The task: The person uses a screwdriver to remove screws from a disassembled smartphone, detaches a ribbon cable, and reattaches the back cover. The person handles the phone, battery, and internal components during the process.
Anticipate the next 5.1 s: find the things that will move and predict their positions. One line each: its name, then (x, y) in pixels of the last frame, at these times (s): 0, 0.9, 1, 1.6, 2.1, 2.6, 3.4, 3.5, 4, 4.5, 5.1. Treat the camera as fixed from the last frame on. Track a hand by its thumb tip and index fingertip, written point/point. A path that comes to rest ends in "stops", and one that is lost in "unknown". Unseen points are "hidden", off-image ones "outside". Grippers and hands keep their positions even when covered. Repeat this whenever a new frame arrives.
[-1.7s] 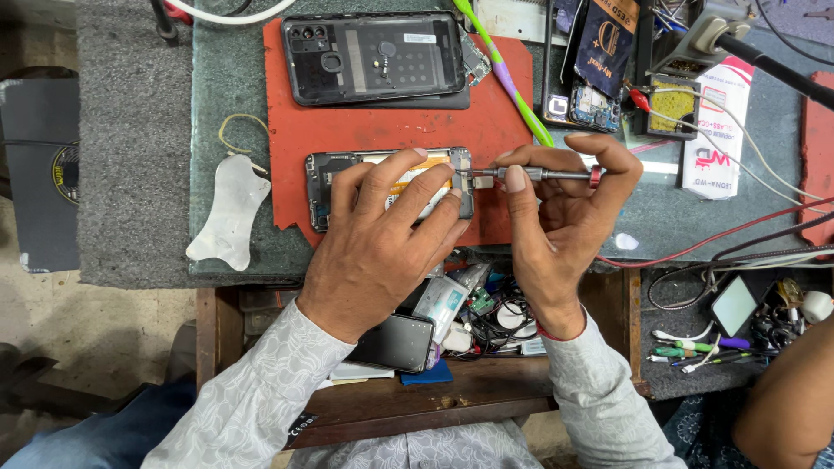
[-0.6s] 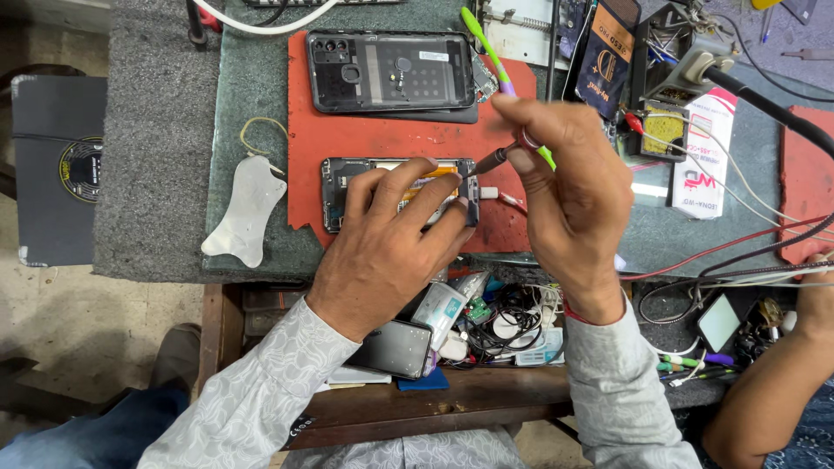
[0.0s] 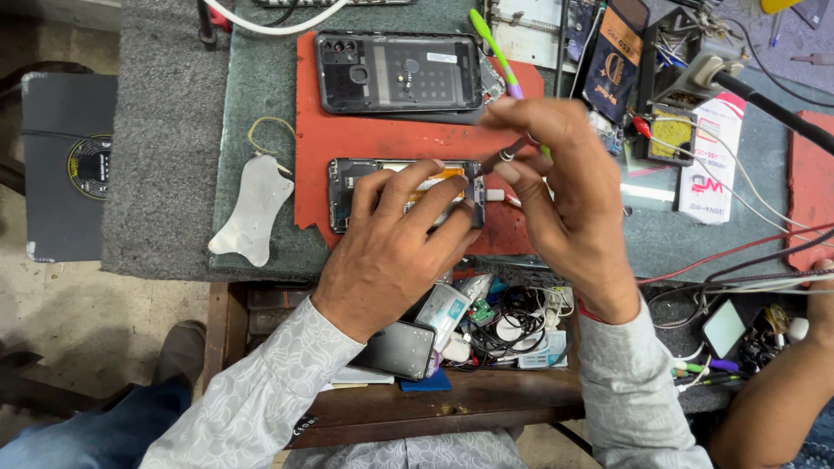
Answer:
silver screwdriver with red cap: (504, 154) (492, 165) (495, 167) (531, 127) (480, 80) (587, 195) (558, 223) (558, 224) (561, 224) (561, 225) (546, 237)
right hand: (505, 168)/(509, 115) (498, 173)/(494, 131) (497, 166)/(491, 133) (503, 146)/(548, 92) (456, 95)/(503, 53) (557, 194)/(625, 170) (538, 226)/(594, 207) (536, 226)/(593, 207) (539, 228)/(597, 212) (539, 226)/(596, 210) (517, 233)/(580, 215)

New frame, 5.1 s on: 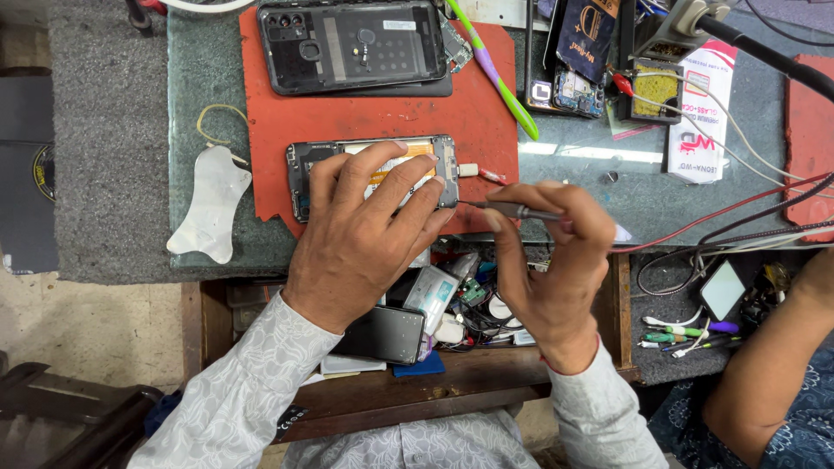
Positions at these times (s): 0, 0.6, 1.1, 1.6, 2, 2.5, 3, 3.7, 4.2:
silver screwdriver with red cap: (519, 211) (494, 203) (487, 199) (528, 72) (417, 44) (518, 88) (541, 157) (536, 159) (476, 146)
right hand: (491, 209)/(550, 184) (488, 194)/(499, 158) (498, 188)/(488, 165) (488, 88)/(558, 35) (400, 52)/(434, 8) (496, 90)/(566, 51) (522, 154)/(580, 133) (515, 158)/(573, 137) (490, 146)/(480, 83)

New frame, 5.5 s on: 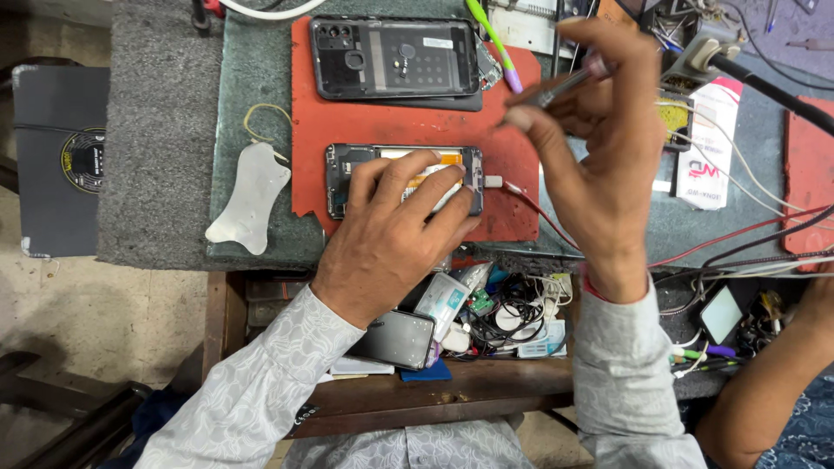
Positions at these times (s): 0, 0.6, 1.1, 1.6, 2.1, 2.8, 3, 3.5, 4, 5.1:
silver screwdriver with red cap: (554, 91) (433, 59) (573, 171) (565, 195) (561, 195) (534, 191) (526, 166) (538, 166) (536, 172) (624, 141)
left hand: (473, 225)/(461, 195) (468, 230)/(456, 200) (464, 199)/(448, 169) (476, 218)/(461, 187) stops
right hand: (503, 108)/(561, 34) (416, 70)/(454, 22) (559, 164)/(607, 158) (550, 195)/(594, 190) (545, 195)/(590, 191) (517, 195)/(529, 171) (509, 179)/(524, 126) (513, 179)/(545, 119) (532, 166)/(548, 134) (612, 150)/(654, 136)

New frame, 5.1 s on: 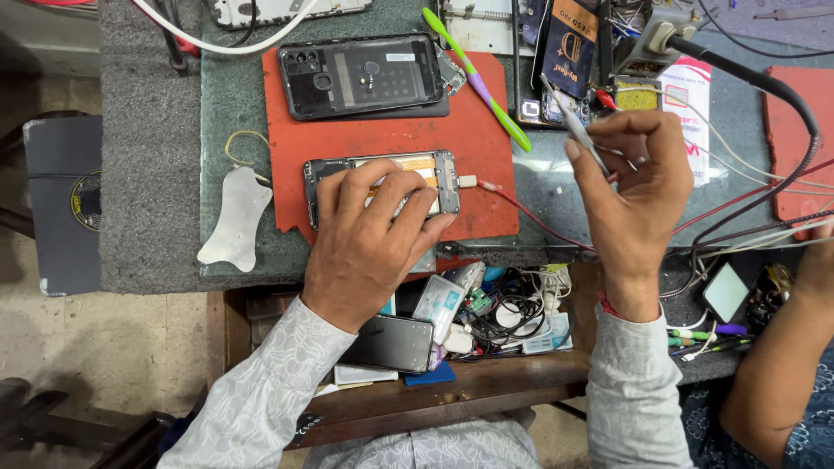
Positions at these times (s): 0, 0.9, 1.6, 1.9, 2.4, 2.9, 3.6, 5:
silver screwdriver with red cap: (577, 130) (555, 152) stops
small fingerprint sensor with ribbon cable: (370, 73) (370, 73) (353, 107) (356, 199) (354, 200) (351, 201) (350, 203) (347, 206)
left hand: (446, 223)/(428, 196) (440, 222)/(428, 200) (330, 232)/(325, 209) (347, 252)/(331, 234) (354, 248)/(346, 228) (358, 243)/(353, 222) (365, 241)/(351, 226) (360, 248)/(351, 233)
right hand: (570, 140)/(607, 121) (423, 79)/(421, 62) (363, 105)/(374, 93) (366, 194)/(360, 181) (359, 195)/(361, 185) (359, 197)/(360, 185) (359, 200)/(357, 182) (362, 201)/(350, 185)

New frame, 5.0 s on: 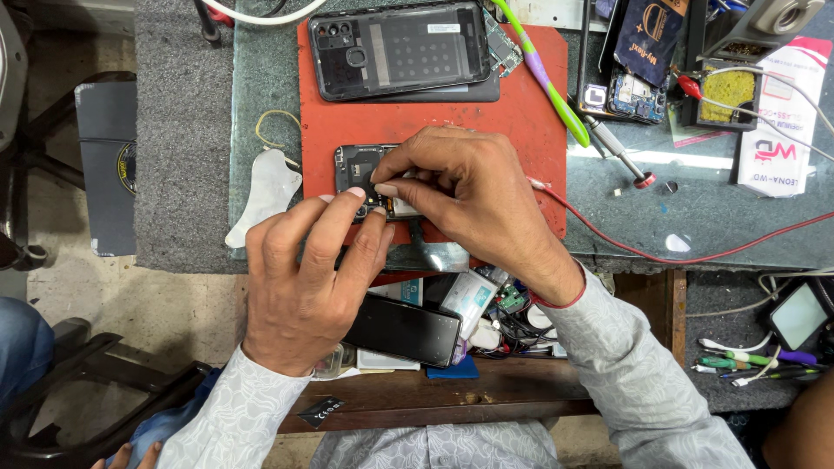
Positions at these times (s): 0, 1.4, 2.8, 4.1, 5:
black phone back cover: (399, 51) (399, 51) (399, 51) (399, 51) (443, 80)
left hand: (386, 235)/(378, 219) (369, 242)/(345, 211) (368, 232)/(356, 195) (368, 233)/(356, 185) (373, 234)/(281, 167)
right hand: (391, 186)/(380, 168) (409, 229)/(383, 207) (375, 189)/(386, 173) (457, 148)/(426, 113) (528, 108)/(548, 97)

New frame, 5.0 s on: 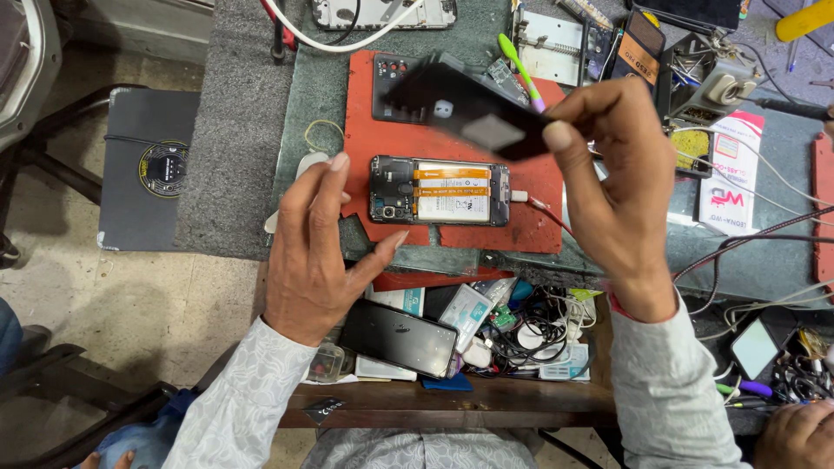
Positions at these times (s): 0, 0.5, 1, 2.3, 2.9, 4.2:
opened smartphone with exposed battery: (439, 191) (439, 191) (443, 189) (450, 196) (456, 194) (557, 199)
black phone back cover: (472, 111) (435, 189) (442, 189) (445, 194) (448, 192) (544, 191)
red charging cable with white plug: (520, 197) (520, 197) (520, 197) (520, 197) (535, 217) hidden
left hand: (399, 232)/(340, 158) (400, 244)/(376, 143) (400, 225)/(396, 151) (462, 257)/(471, 172) (488, 248)/(495, 183) (539, 213)/(555, 174)
right hand: (549, 128)/(564, 121) (479, 157)/(482, 150) (456, 235)/(461, 156) (484, 241)/(513, 170) (530, 239)/(542, 210) (574, 209)/(600, 179)

